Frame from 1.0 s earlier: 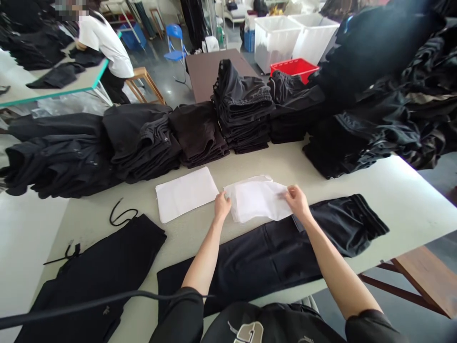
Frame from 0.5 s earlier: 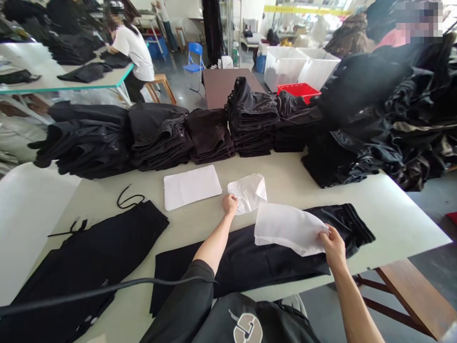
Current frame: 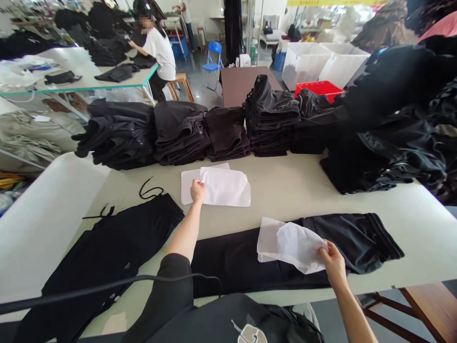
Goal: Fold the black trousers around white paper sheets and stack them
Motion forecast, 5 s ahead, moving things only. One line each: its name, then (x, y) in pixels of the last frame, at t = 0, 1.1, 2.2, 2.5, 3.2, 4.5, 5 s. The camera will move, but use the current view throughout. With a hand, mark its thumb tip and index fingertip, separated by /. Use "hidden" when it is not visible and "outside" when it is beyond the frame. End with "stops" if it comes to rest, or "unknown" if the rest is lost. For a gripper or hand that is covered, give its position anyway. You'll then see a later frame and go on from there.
white paper sheet: (291, 244) (268, 246) (300, 298) (340, 323) (384, 327) (357, 288) (351, 281)
white paper sheet: (226, 188) (214, 188) stops
black drawstring trousers: (107, 255) (98, 264) (119, 256) stops
left hand: (201, 185)/(201, 183) (140, 223)/(139, 220) (306, 260)/(296, 256) (338, 280)/(324, 269) (364, 270)/(338, 270) (302, 268)/(302, 267) (294, 244)/(287, 246)
right hand: (320, 248)/(318, 242) (293, 239)/(293, 234) (315, 252)/(316, 258) (335, 269)/(335, 273) (414, 278)/(400, 278) (392, 260)/(384, 265) (404, 254)/(401, 265)

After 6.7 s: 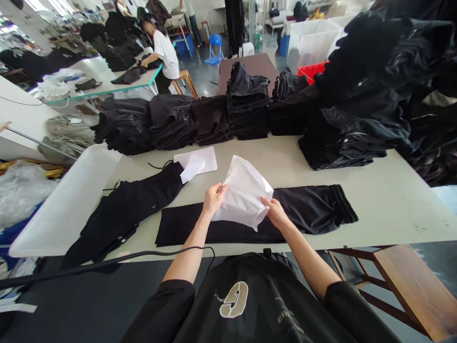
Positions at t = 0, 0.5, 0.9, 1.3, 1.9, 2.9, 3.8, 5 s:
white paper sheet: (244, 192) (242, 195) (240, 207) (239, 213) (239, 217) (239, 216) (240, 218) (202, 236)
left hand: (228, 186)/(222, 195) (224, 184)/(219, 193) (227, 191)/(222, 200) (223, 206)/(223, 214) (225, 225)/(226, 229) (228, 226)/(227, 234) (227, 227)/(226, 233) (194, 216)/(197, 210)
right hand: (260, 196)/(259, 200) (257, 208)/(253, 213) (259, 205)/(258, 213) (256, 211)/(262, 220) (258, 214)/(260, 219) (259, 209)/(261, 212) (269, 213)/(271, 217) (199, 215)/(204, 219)

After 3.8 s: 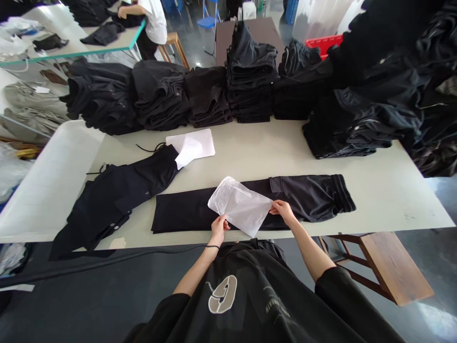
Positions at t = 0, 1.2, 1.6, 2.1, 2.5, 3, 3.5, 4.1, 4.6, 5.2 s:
white paper sheet: (240, 206) (147, 252) (127, 261) (98, 267) (97, 246) (146, 223) (167, 212) (188, 199) (205, 201) (199, 233)
left hand: (227, 215)/(225, 221) (195, 208)/(199, 202) (175, 207)/(177, 212) (172, 210)/(175, 211) (151, 196)/(169, 187) (169, 193)/(167, 201) (170, 203)/(178, 196) (175, 194)/(177, 193) (190, 197)/(192, 197) (219, 204)/(217, 204)
right hand: (270, 202)/(271, 206) (200, 206)/(205, 210) (189, 209)/(198, 213) (178, 210)/(193, 214) (183, 204)/(203, 209) (208, 188)/(231, 196) (233, 178)/(246, 187) (243, 178)/(251, 186) (243, 177)/(250, 185) (223, 199)/(221, 198)

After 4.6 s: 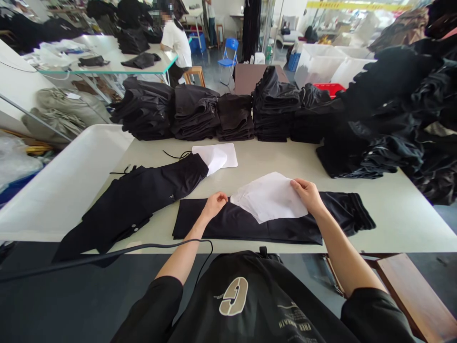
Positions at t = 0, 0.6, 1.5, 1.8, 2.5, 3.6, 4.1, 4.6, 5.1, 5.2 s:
white paper sheet: (268, 197) (278, 220) (265, 197) (262, 210) (259, 213) stops
left hand: (225, 200)/(226, 201) (254, 208)/(250, 209) (229, 218)/(238, 214) (229, 230)/(240, 225) (238, 222)/(244, 217) (231, 208)/(227, 199) (254, 228)/(257, 217) (251, 225)/(255, 215) (249, 222)/(251, 211) (242, 216)/(242, 205)
right hand: (290, 182)/(291, 191) (290, 194)/(278, 197) (294, 200)/(291, 199) (287, 207)/(283, 209) (283, 219)/(281, 215) (271, 208)/(272, 199) (259, 222)/(256, 212) (263, 228)/(264, 216) (261, 213)/(261, 202) (265, 212)/(266, 200)

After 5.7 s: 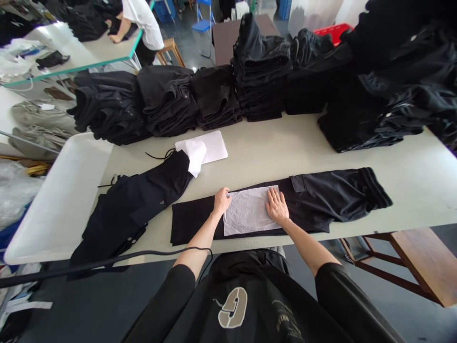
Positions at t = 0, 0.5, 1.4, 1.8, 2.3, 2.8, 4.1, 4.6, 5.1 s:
black cargo trousers: (291, 203) (291, 203) (291, 203) (291, 203) (288, 207) (297, 203) (303, 202) stops
left hand: (229, 196)/(230, 192) (224, 196)/(224, 197) (237, 206)/(236, 194) (196, 213)/(187, 208) (180, 218)/(180, 218) (257, 216)/(260, 202) (260, 213)/(262, 202) (260, 215)/(260, 203) (243, 203)/(236, 193)
right hand: (266, 203)/(268, 190) (267, 203)/(267, 190) (260, 206)/(259, 195) (274, 200)/(273, 189) (266, 212)/(258, 204) unknown

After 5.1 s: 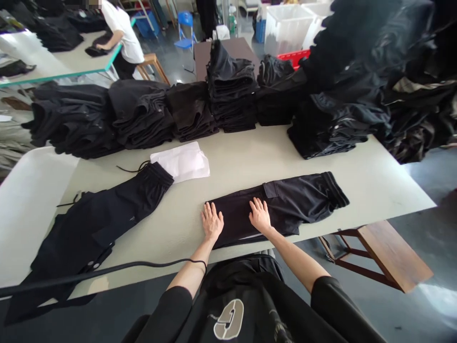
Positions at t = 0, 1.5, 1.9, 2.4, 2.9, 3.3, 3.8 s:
black cargo trousers: (275, 208) (283, 207) (238, 218) (235, 220) (242, 216) (245, 219) (245, 214)
left hand: (219, 212)/(212, 202) (242, 213)/(243, 210) (207, 219)/(211, 220) (209, 228)/(207, 223) (216, 236)/(211, 232) (251, 186)/(245, 187) (246, 182)/(241, 178)
right hand: (254, 210)/(252, 200) (329, 178)/(324, 179) (260, 223)/(254, 215) (267, 238)/(262, 223) (285, 219)/(282, 213) (283, 221)/(281, 216) (305, 219)/(304, 225)

